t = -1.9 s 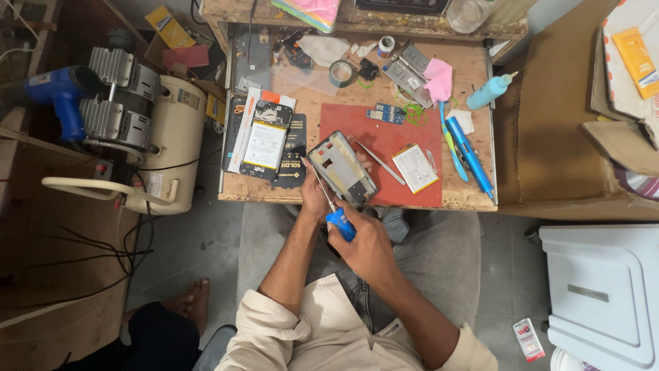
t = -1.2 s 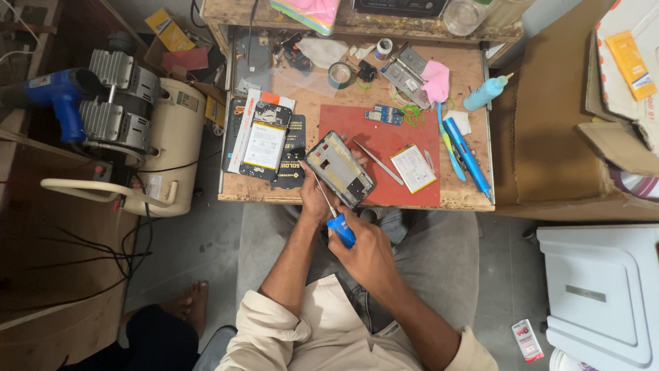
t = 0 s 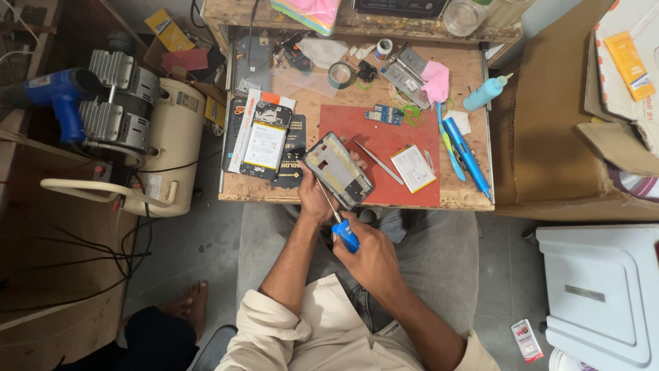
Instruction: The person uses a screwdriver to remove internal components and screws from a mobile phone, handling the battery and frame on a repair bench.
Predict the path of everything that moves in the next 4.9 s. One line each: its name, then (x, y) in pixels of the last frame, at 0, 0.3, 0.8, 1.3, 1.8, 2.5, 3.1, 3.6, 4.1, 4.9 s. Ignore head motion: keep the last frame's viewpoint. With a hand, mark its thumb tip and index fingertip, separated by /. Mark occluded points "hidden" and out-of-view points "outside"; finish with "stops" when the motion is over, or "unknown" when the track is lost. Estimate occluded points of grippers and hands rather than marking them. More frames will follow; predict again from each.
left hand: (296, 159)/(343, 140) (296, 159)/(343, 140) (294, 160)/(341, 141) (294, 160)/(340, 141) (295, 161)/(341, 142) (294, 162)/(341, 141) (294, 161)/(340, 142) (288, 159)/(334, 139) (290, 160)/(338, 141) (284, 159)/(325, 138)
right hand: (336, 238)/(343, 213) (338, 239)/(345, 214) (339, 242)/(345, 217) (340, 243)/(346, 219) (336, 240)/(345, 215) (344, 247)/(352, 222) (341, 243)/(349, 216) (343, 246)/(352, 221) (341, 243)/(349, 218) (346, 247)/(354, 223)

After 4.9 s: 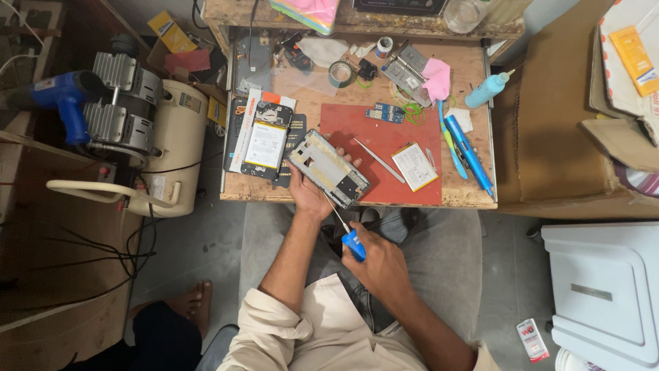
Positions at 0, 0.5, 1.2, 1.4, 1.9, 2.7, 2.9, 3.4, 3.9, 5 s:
blue electric screwdriver: (352, 241) (368, 241) (350, 242) (350, 242) (354, 243) (381, 244) (385, 246) (391, 245) (395, 241) (388, 246)
left hand: (284, 160)/(325, 138) (284, 158)/(325, 137) (271, 166)/(319, 139) (268, 169)/(315, 142) (266, 167)/(315, 139) (268, 164)/(315, 139) (267, 165)/(314, 140) (270, 163)/(318, 138) (275, 162)/(322, 138) (280, 166)/(331, 142)
right hand: (346, 247)/(355, 223) (360, 249)/(363, 224) (342, 248)/(351, 221) (343, 249)/(352, 222) (346, 250)/(356, 224) (376, 253)/(375, 228) (380, 256)/(378, 230) (387, 253)/(385, 228) (390, 248)/(389, 226) (384, 253)/(385, 228)

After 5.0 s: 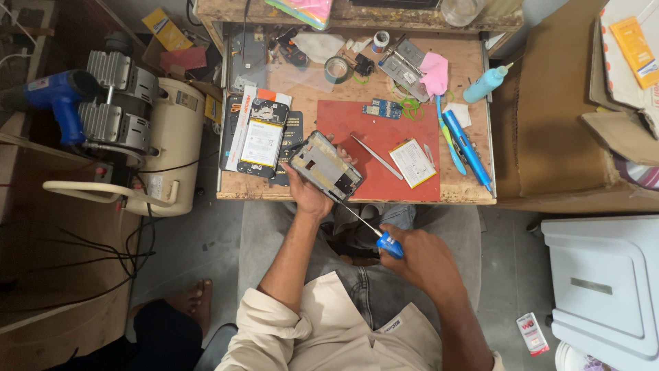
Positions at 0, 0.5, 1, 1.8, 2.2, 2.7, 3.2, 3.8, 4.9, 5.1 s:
gray phone frame: (325, 167) (337, 158) (341, 162) (339, 164) (340, 164) (341, 164) (342, 165) (338, 163) stops
blue electric screwdriver: (387, 243) (395, 214) (391, 202) (396, 207) (395, 206) (396, 211) (397, 208) (379, 210) (367, 206) (380, 209)
left hand: (278, 163)/(329, 139) (300, 138)/(352, 132) (309, 138)/(356, 139) (306, 138)/(356, 139) (307, 138)/(357, 139) (308, 139)/(355, 142) (309, 138)/(357, 141) (301, 139)/(352, 137) (312, 160)/(356, 149) (317, 169)/(350, 142)
right hand: (383, 251)/(384, 225) (395, 228)/(388, 197) (395, 212)/(382, 188) (402, 219)/(387, 195) (394, 215)/(387, 189) (396, 222)/(387, 193) (397, 221)/(389, 193) (375, 219)/(370, 191) (360, 216)/(367, 180) (372, 220)/(379, 181)

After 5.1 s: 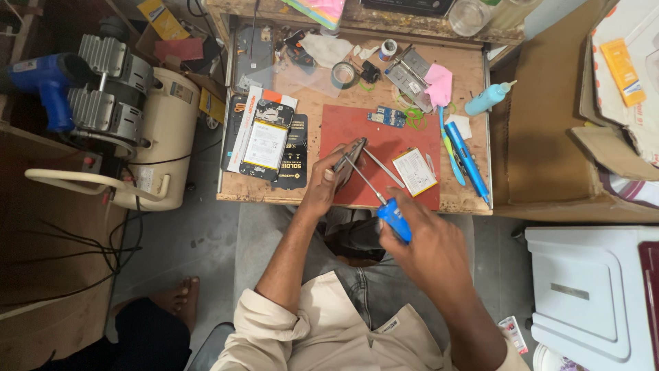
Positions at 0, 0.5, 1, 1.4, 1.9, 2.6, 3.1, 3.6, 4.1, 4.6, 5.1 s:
blue electric screwdriver: (392, 215) (397, 226) (408, 228) (409, 234) (409, 234) (399, 233) (355, 183) (352, 190) stops
left hand: (329, 172)/(359, 145) (327, 182)/(362, 142) (339, 192)/(360, 143) (343, 194)/(360, 146) (344, 194)/(362, 147) (330, 188)/(367, 151) (304, 143)/(348, 132) stops
right hand: (383, 226)/(392, 187) (392, 237)/(392, 199) (401, 242)/(407, 203) (404, 248)/(409, 210) (402, 247)/(406, 210) (394, 247)/(395, 210) (347, 187)/(355, 160) (345, 196)/(353, 168) stops

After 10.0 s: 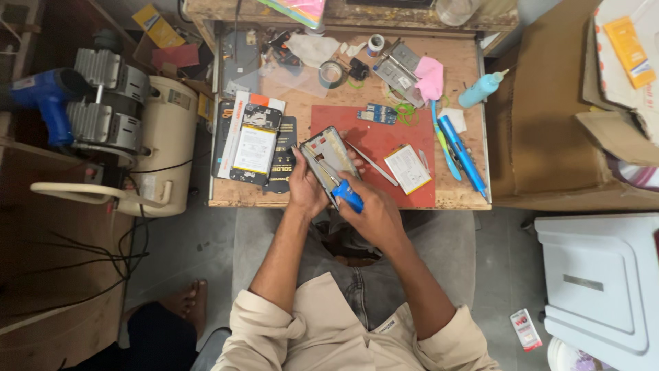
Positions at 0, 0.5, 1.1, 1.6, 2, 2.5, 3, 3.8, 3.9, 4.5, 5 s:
gray phone frame: (331, 165) (335, 172) (335, 171) (335, 178) (339, 178) (335, 192) (334, 195) (335, 199) (335, 199) (341, 195) (344, 193)
blue electric screwdriver: (345, 193) (444, 164) (449, 165) (451, 177) stops
small metal blade: (423, 159) (423, 159) (423, 159) (421, 166) (394, 157) (320, 164) (317, 164) (318, 170) (319, 170) (327, 165) (331, 160)
left hand: (290, 147)/(341, 136) (294, 147)/(344, 142) (294, 147)/(344, 144) (293, 150)/(342, 143) (343, 171)/(342, 139) (340, 180)/(345, 142) (345, 178)/(349, 145) (348, 183)/(353, 151) (348, 182)/(353, 152) (344, 181)/(352, 151) (345, 186)/(352, 144)
right hand: (341, 201)/(344, 171) (435, 168)/(452, 141) (423, 160)/(428, 155) (425, 159)/(423, 157) (395, 158)/(392, 140) (326, 163)/(327, 155) (325, 164)/(324, 158) (325, 171)/(327, 165) (327, 169)/(327, 164) (334, 167)/(336, 161) (340, 162)/(343, 159)

